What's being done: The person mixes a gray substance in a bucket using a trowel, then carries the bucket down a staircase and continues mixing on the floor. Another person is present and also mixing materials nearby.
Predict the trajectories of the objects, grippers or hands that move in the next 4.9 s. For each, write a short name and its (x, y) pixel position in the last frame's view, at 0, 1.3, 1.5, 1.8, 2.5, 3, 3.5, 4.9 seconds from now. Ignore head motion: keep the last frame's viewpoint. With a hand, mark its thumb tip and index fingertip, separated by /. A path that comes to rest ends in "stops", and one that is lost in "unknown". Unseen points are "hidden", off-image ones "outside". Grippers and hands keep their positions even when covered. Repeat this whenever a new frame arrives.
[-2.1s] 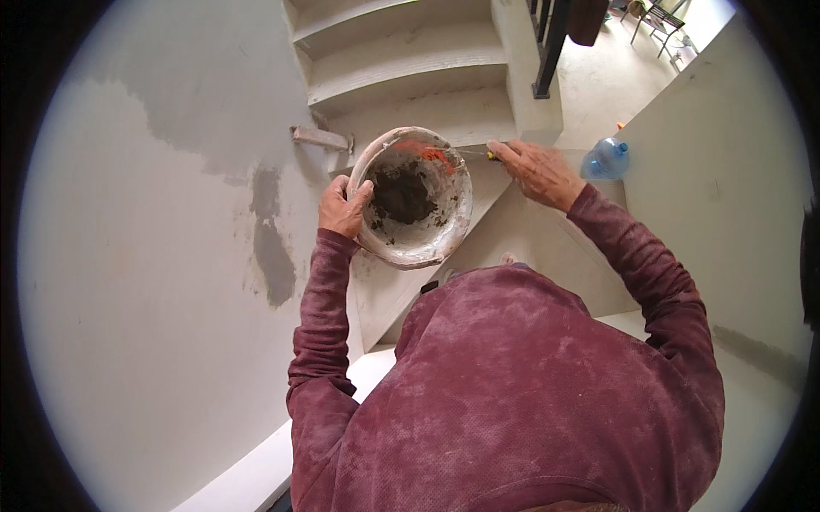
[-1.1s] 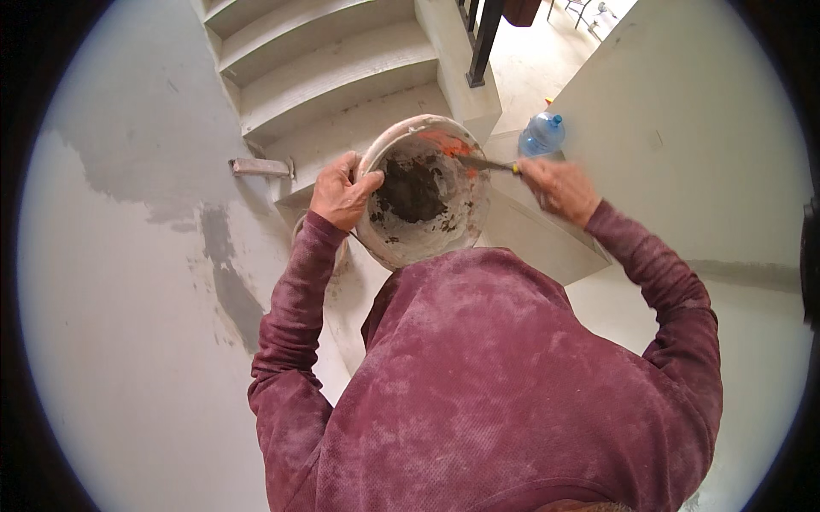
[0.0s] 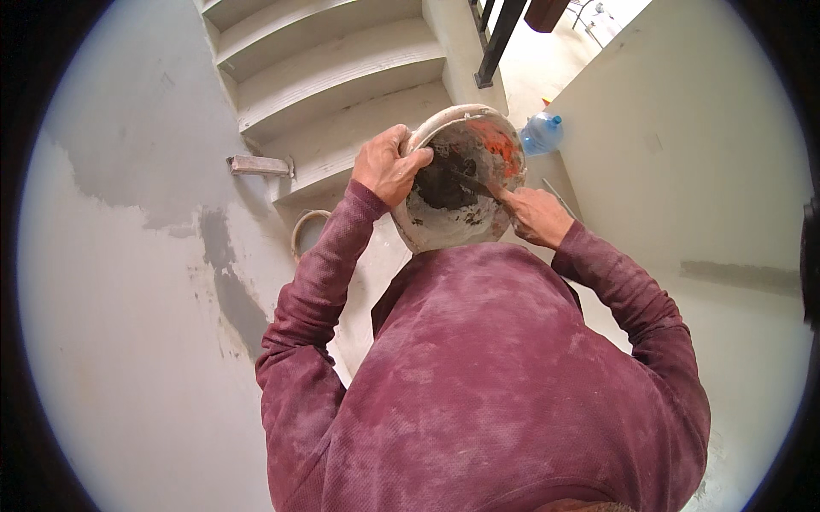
plaster-crusted bucket of gray mortar: (457, 178) (452, 173) (434, 180) (399, 189) (379, 174) (404, 145) (409, 152) (406, 151)
trowel with black and yellow handle: (484, 191) (491, 193) (495, 195) (551, 211) (564, 265) (436, 181) (401, 176) (398, 179)
left hand: (426, 153)/(406, 156) (409, 172)/(399, 180) (384, 180)/(374, 190) (356, 187)/(348, 196) (342, 170)/(333, 181) (374, 131)/(369, 137) (392, 147)/(386, 151) (385, 144)/(381, 153)
right hand: (514, 209)/(494, 174) (514, 223)/(501, 196) (519, 227)/(510, 201) (558, 233)/(555, 218) (566, 281)/(565, 269) (448, 197)/(443, 186) (410, 182)/(407, 172) (409, 186)/(403, 180)

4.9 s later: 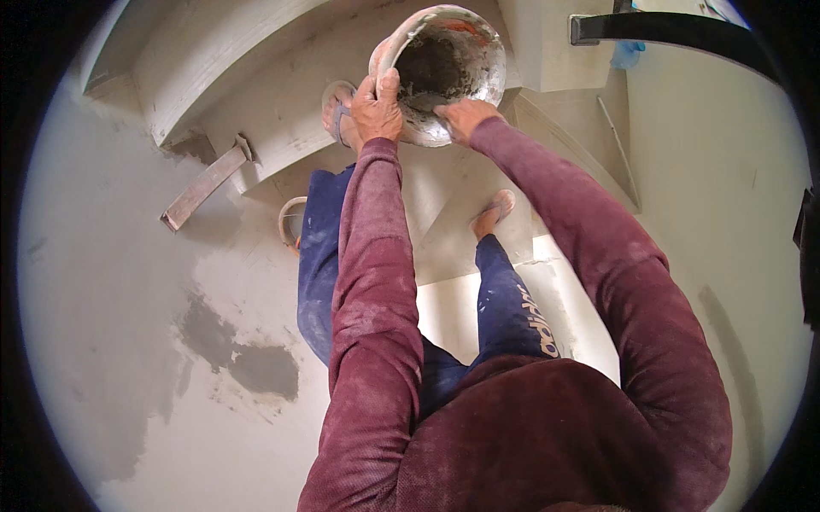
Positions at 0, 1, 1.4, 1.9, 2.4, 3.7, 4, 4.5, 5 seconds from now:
trowel with black and yellow handle: (433, 113) (450, 74) (444, 63) (425, 81) (432, 100) (441, 75) (452, 67) (444, 92) (441, 93)
left hand: (393, 72)/(389, 84) (385, 65)/(382, 77) (402, 61)/(397, 72) (377, 66)/(373, 83) (390, 61)/(386, 75) (394, 59)/(388, 69) (399, 58)/(389, 66) stops
right hand: (456, 124)/(442, 111) (462, 84)/(446, 75) (457, 72)/(447, 60) (450, 87)/(435, 78) (445, 103)/(428, 90) (454, 81)/(443, 71) (468, 78)/(457, 63) (455, 93)/(443, 84) (457, 95)/(444, 87)

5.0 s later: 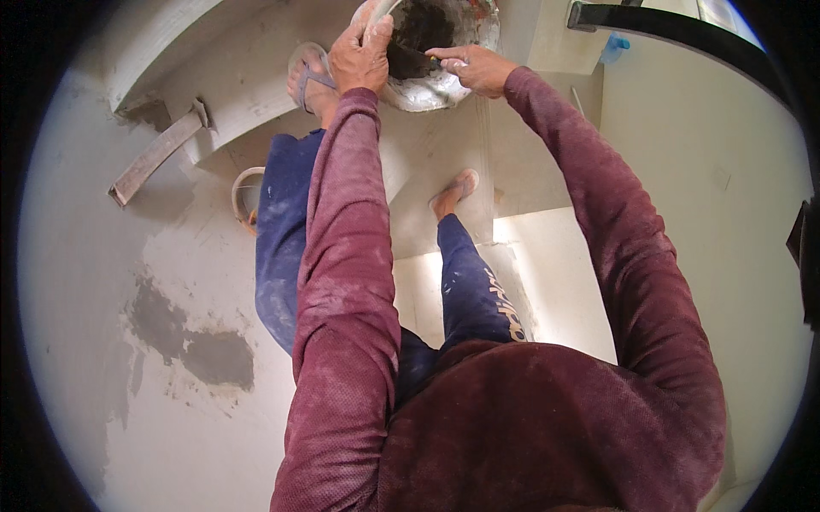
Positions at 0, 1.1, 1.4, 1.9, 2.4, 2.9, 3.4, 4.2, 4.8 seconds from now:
trowel with black and yellow handle: (425, 60) (433, 65) (436, 14) (407, 45) (413, 65) (436, 50) (450, 20) (443, 64) (437, 54)
left hand: (394, 18)/(379, 22) (384, 17)/(373, 34) (372, 20)/(362, 41) (368, 20)/(360, 39) (373, 18)/(365, 40) (401, 16)/(389, 21) (393, 15)/(382, 33) (394, 8)/(382, 23) (400, 7)/(389, 17)
right hand: (444, 65)/(430, 55) (455, 61)/(440, 54) (452, 31)/(440, 11) (424, 52)/(412, 44) (429, 72)/(420, 57) (448, 58)/(440, 43) (461, 33)/(450, 19) (464, 63)/(452, 55) (443, 61)/(436, 48)

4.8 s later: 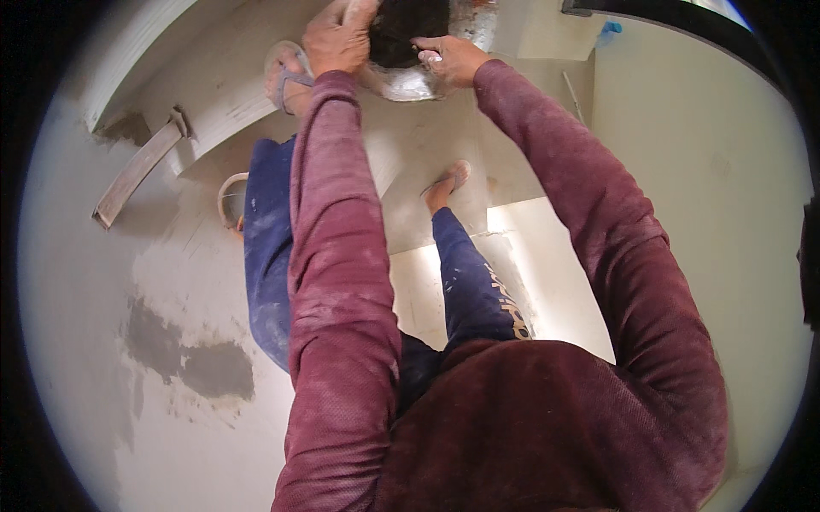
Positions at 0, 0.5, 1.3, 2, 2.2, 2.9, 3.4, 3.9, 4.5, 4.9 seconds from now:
plaster-crusted bucket of gray mortar: (416, 32) (395, 38) (407, 35) (412, 31) (415, 25) (410, 17) (407, 22) (415, 22) (413, 32) (414, 33)
trowel with black and yellow handle: (413, 46) (407, 17) (396, 14) (410, 42) (417, 48) (423, 55) (431, 7) (412, 50) (411, 35) (428, 37)
right hand: (420, 53)/(412, 39) (429, 30)/(422, 19) (417, 17)/(414, 15) (427, 49)/(415, 41) (436, 49)/(422, 44) (450, 61)/(441, 47) (445, 15)/(438, 2) (429, 46)/(415, 47) (417, 40)/(414, 32) (433, 41)/(428, 39)

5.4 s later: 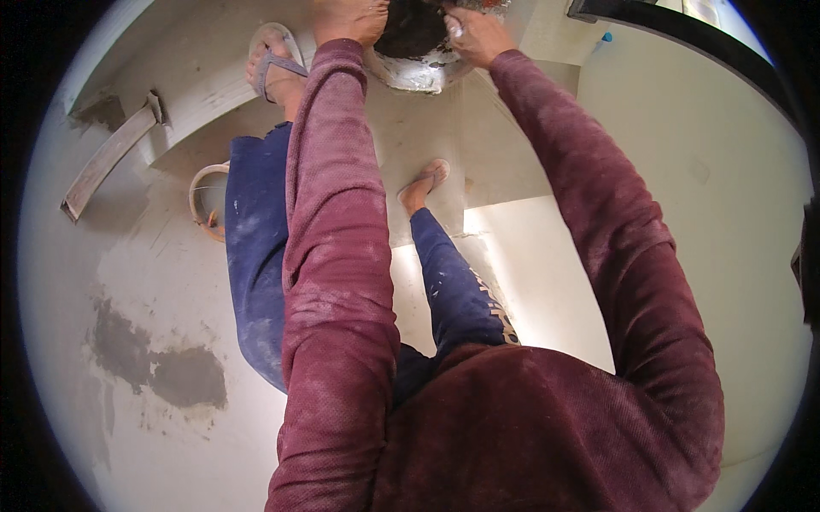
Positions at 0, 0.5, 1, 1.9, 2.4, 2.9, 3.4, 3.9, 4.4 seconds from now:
plaster-crusted bucket of gray mortar: (425, 28) (435, 19) (418, 25) (419, 27) (442, 22) (433, 26) (430, 23) (428, 29) (435, 23)
trowel with black and yellow handle: (443, 12) (451, 32) (422, 29) (415, 31) (441, 31) (436, 34) (430, 37) (454, 15) (435, 57)
right hand: (449, 21)/(446, 15) (455, 33)/(446, 27) (431, 30)/(426, 21) (422, 42)/(415, 40) (442, 37)/(435, 31) (475, 8)/outside (443, 45)/(431, 45) (457, 22)/(460, 22) (454, 62)/(447, 51)

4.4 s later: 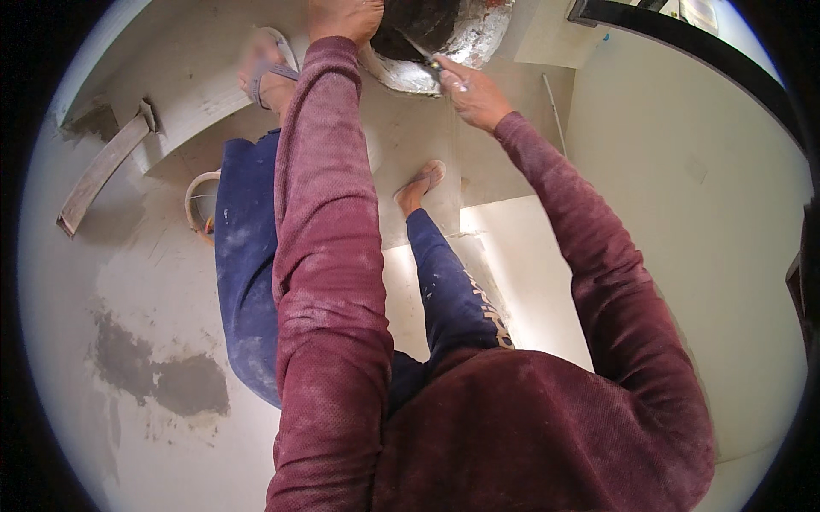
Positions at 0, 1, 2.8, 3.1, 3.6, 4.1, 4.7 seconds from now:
trowel with black and yellow handle: (432, 60) (416, 57) (440, 33) (429, 53) (414, 36) (441, 26) (426, 41)
right hand: (452, 66)/(445, 54) (439, 55)/(429, 52) (441, 33)/(449, 42) (441, 51)/(445, 59) (417, 40)/(424, 49) (446, 30)/(459, 35) (426, 42)/(437, 53)

